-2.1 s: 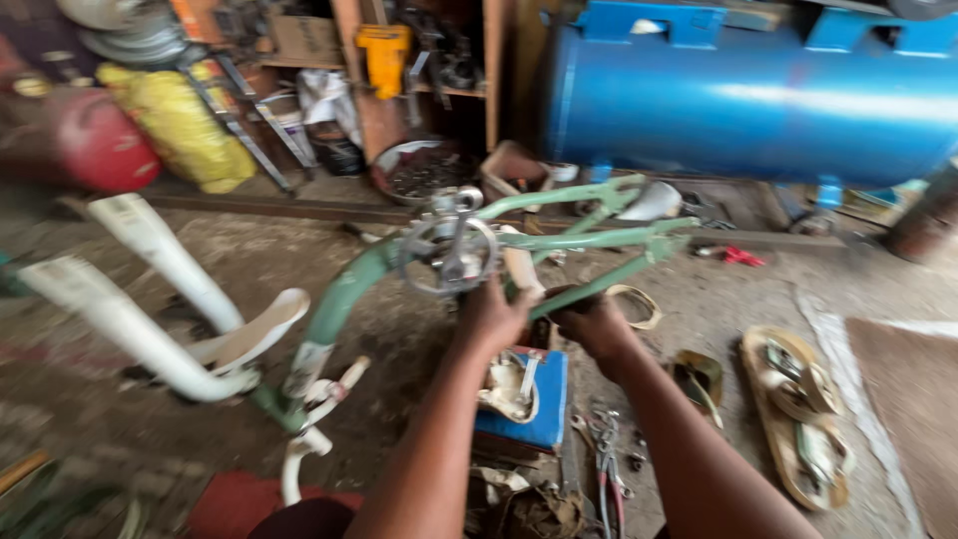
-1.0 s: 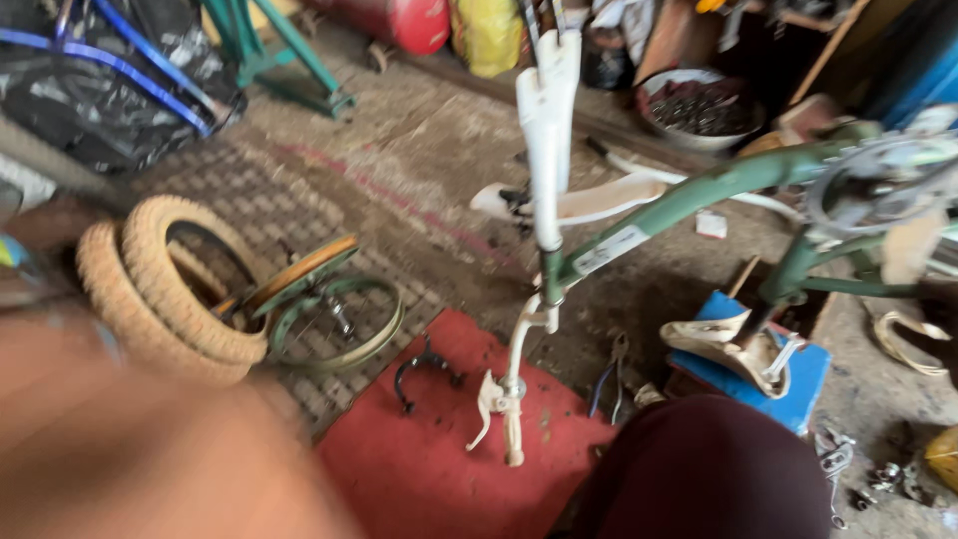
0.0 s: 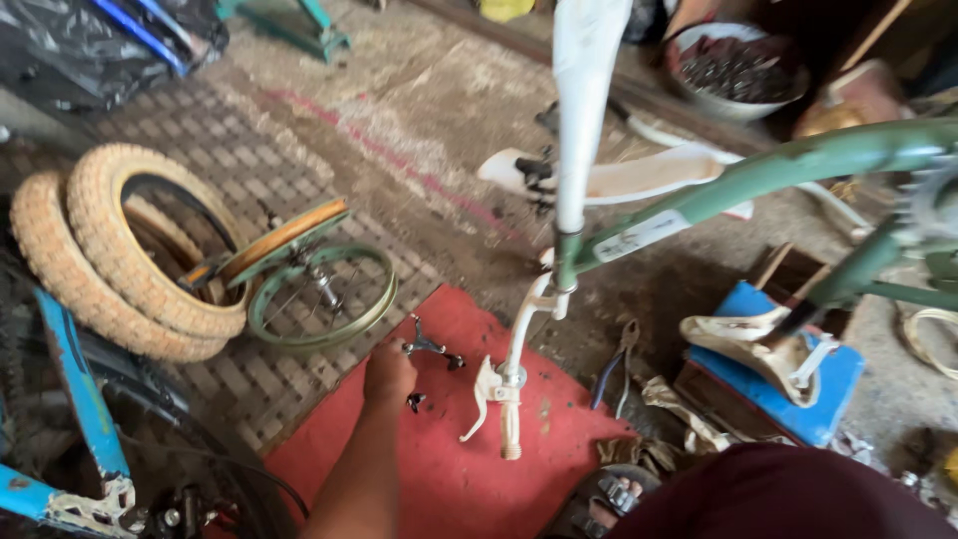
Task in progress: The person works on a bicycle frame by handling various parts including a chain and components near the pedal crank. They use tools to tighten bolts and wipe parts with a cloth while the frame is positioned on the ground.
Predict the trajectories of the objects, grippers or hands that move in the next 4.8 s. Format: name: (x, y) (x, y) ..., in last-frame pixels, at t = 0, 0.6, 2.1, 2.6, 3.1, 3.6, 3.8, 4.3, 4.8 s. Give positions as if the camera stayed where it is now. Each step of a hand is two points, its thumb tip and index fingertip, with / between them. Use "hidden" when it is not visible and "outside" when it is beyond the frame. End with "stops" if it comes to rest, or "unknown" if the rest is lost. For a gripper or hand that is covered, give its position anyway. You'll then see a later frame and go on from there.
green bicycle frame with white fork: (853, 172) (838, 189) (874, 194) (840, 194) (858, 189) (853, 196) stops
black brake caliper: (424, 350) outside outside outside outside outside outside outside outside
left hand: (400, 358)/(402, 346) (930, 343)/(931, 348) outside/(953, 303) (949, 230)/(919, 305) outside/(928, 276) outside/(942, 259) stops
right hand: (930, 303)/(917, 309) outside outside outside outside outside outside outside outside

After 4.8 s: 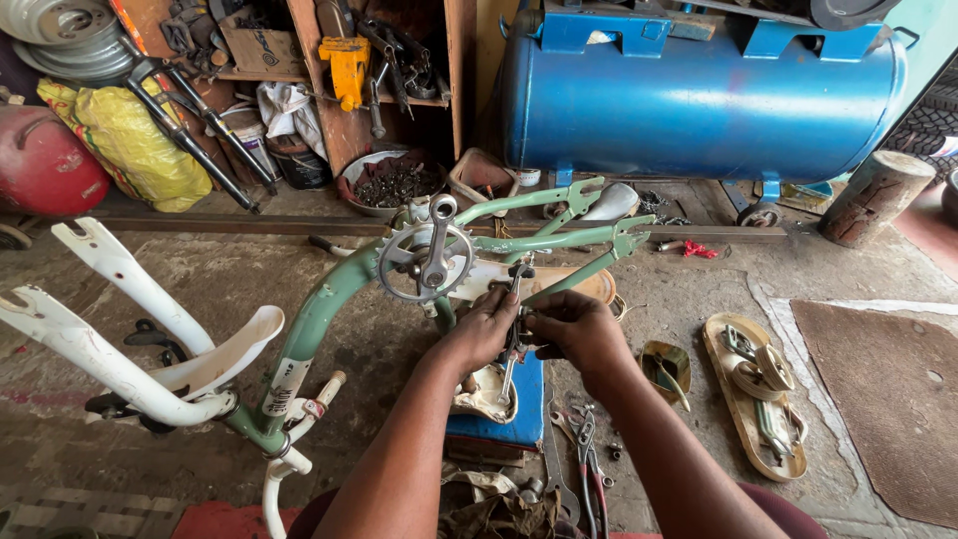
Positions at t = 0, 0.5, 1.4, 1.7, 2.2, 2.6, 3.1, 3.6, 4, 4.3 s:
black brake caliper: (516, 319) (515, 319) (630, 344) (627, 365) (604, 351) (594, 344) (574, 299) (570, 299) (559, 304) (557, 307)
cream rear mudguard: (545, 280) (545, 280) (554, 282) (563, 282) (584, 294) (586, 293) (571, 288) (565, 287) (559, 289) (551, 292)
left hand: (514, 293)/(499, 284) (509, 289)/(495, 280) (489, 310)/(503, 295) (477, 297)/(509, 290) (504, 296)/(499, 296) (505, 281)/(499, 295) (517, 272)/(520, 280) (519, 276)/(518, 285) (526, 280)/(532, 276) (509, 294)/(520, 291)
right hand: (533, 318)/(536, 312) (541, 327)/(529, 357) (650, 352)/(636, 353) (655, 363)/(643, 364) (617, 346)/(618, 339) (600, 323)/(597, 322) (563, 300)/(575, 294) (555, 303)/(567, 296) (547, 308)/(554, 301) (542, 313)/(549, 308)

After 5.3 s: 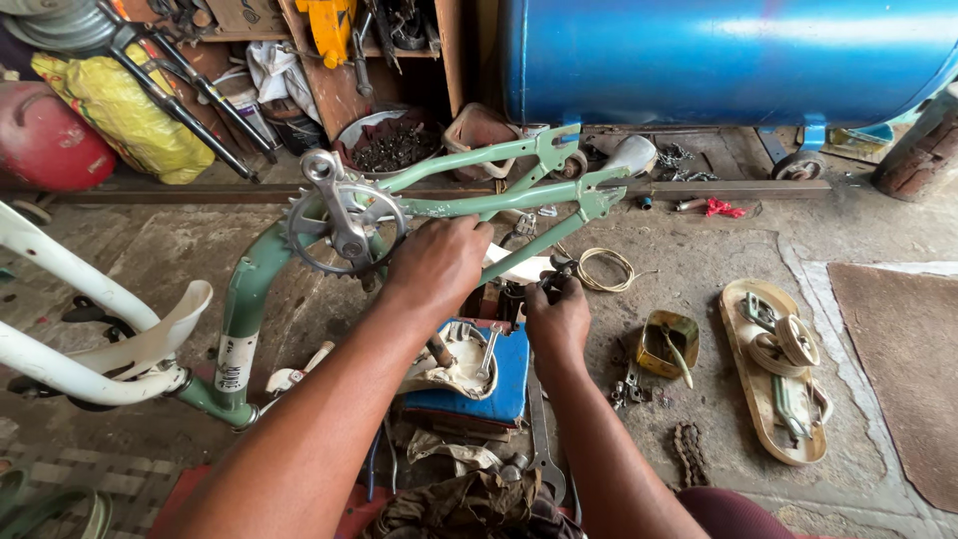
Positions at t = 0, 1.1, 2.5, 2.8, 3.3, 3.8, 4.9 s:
green bicycle frame with white fork: (337, 243) (335, 239) (393, 240) (410, 240) (411, 242) (395, 244) (402, 243)
black brake caliper: (551, 281) (516, 284) (496, 288) (496, 293) (491, 300) (491, 296) hidden
cream rear mudguard: (512, 265) (492, 269) (448, 237) (462, 239) stops
left hand: (473, 235)/(474, 241) (469, 239)/(474, 240) (486, 306)/(484, 281) (481, 311)/(475, 272) (445, 284)/(470, 276) (436, 282)/(448, 274) (432, 281)/(459, 268)
right hand: (531, 289)/(553, 281) (498, 288)/(508, 281) (483, 257)/(493, 240) (474, 251)/(492, 243) (461, 265)/(485, 259) (525, 372)/(526, 368) (418, 276)/(426, 274)

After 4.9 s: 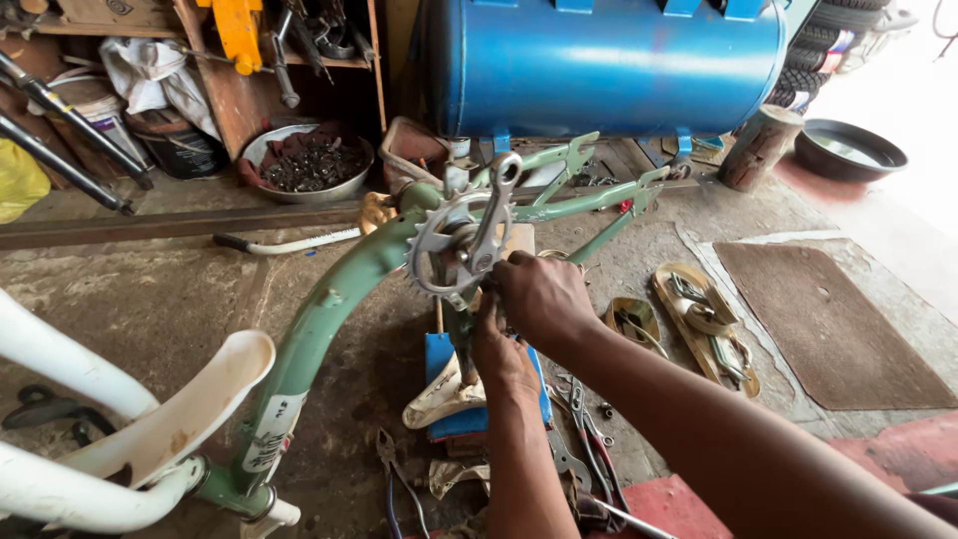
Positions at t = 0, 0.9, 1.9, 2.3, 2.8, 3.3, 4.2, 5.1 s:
green bicycle frame with white fork: (437, 258) (448, 254) stops
black brake caliper: hidden (543, 298) (521, 317) stops
right hand: (496, 288)/(496, 285) (579, 282)/(571, 282) (514, 267)/(499, 274) (516, 276)/(517, 281) (514, 283)/(532, 288) (511, 270)/(511, 274) (508, 282)/(506, 284) (511, 284)/(525, 281)

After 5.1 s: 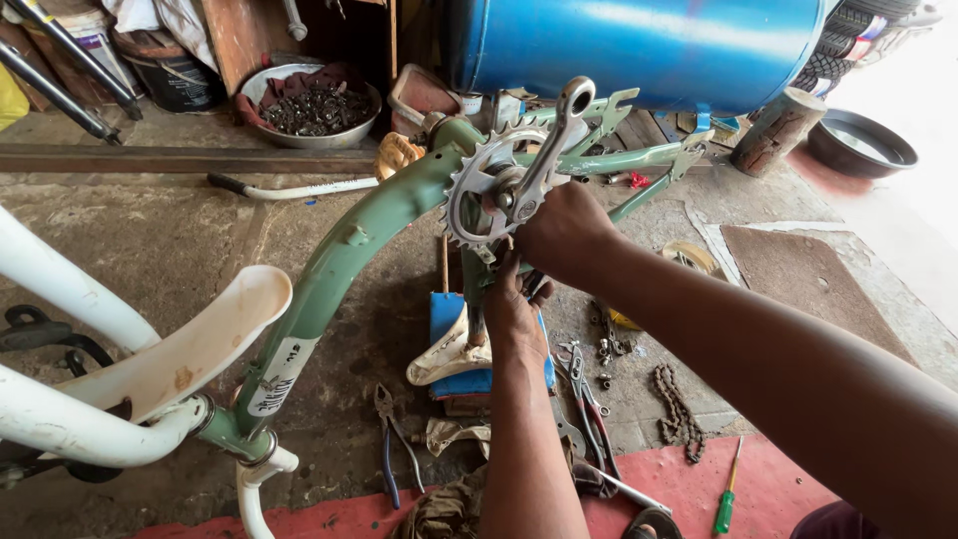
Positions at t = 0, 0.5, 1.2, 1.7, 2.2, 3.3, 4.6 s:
green bicycle frame with white fork: (472, 202) (468, 202) (446, 213) (563, 220) (514, 196) (423, 215) (442, 210)
black brake caliper: (533, 283) (531, 284) (580, 260) hidden hidden (554, 278) (554, 278)
small silver wrench: hidden hidden hidden (614, 352) (614, 352) hidden (661, 220)
left hand: (510, 250)/(519, 241) (509, 251)/(516, 240) (515, 287)/(516, 288) outside/(486, 538) unknown
right hand: (532, 244)/(548, 242) (520, 240)/(507, 207) (604, 245)/(605, 213) (645, 199)/(647, 153) (601, 180)/(597, 163) (497, 335)/(503, 326) (629, 246)/(609, 238)

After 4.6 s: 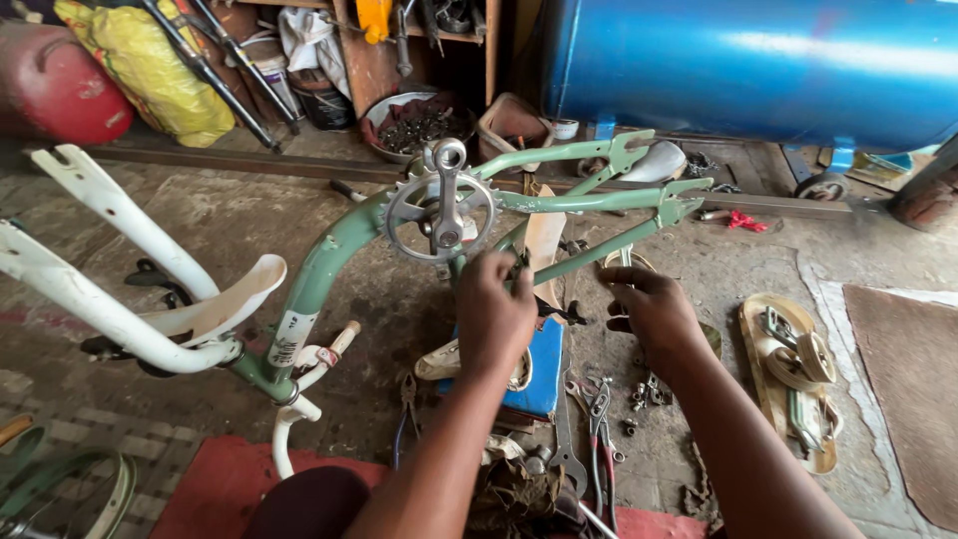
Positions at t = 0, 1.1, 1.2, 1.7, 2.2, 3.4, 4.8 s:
green bicycle frame with white fork: (427, 232) (471, 237) (471, 238) (478, 226) (484, 232) stops
black brake caliper: (557, 311) (540, 302) (540, 304) (534, 305) hidden (528, 306) (527, 307)
small silver wrench: (624, 262) (519, 229) (517, 228) (488, 280) hidden hidden hidden
left hand: (520, 272)/(502, 265) (519, 294)/(521, 272) (517, 294)/(518, 270) (479, 270)/(513, 259) (491, 275)/(511, 268) (495, 275)/(511, 268) (499, 277)/(516, 273)
right hand: (613, 284)/(600, 274) (517, 248)/(511, 256) (518, 247)/(513, 258) (514, 269)/(510, 260) (501, 258)/(500, 257) (499, 261)/(493, 249) (495, 258)/(492, 238)

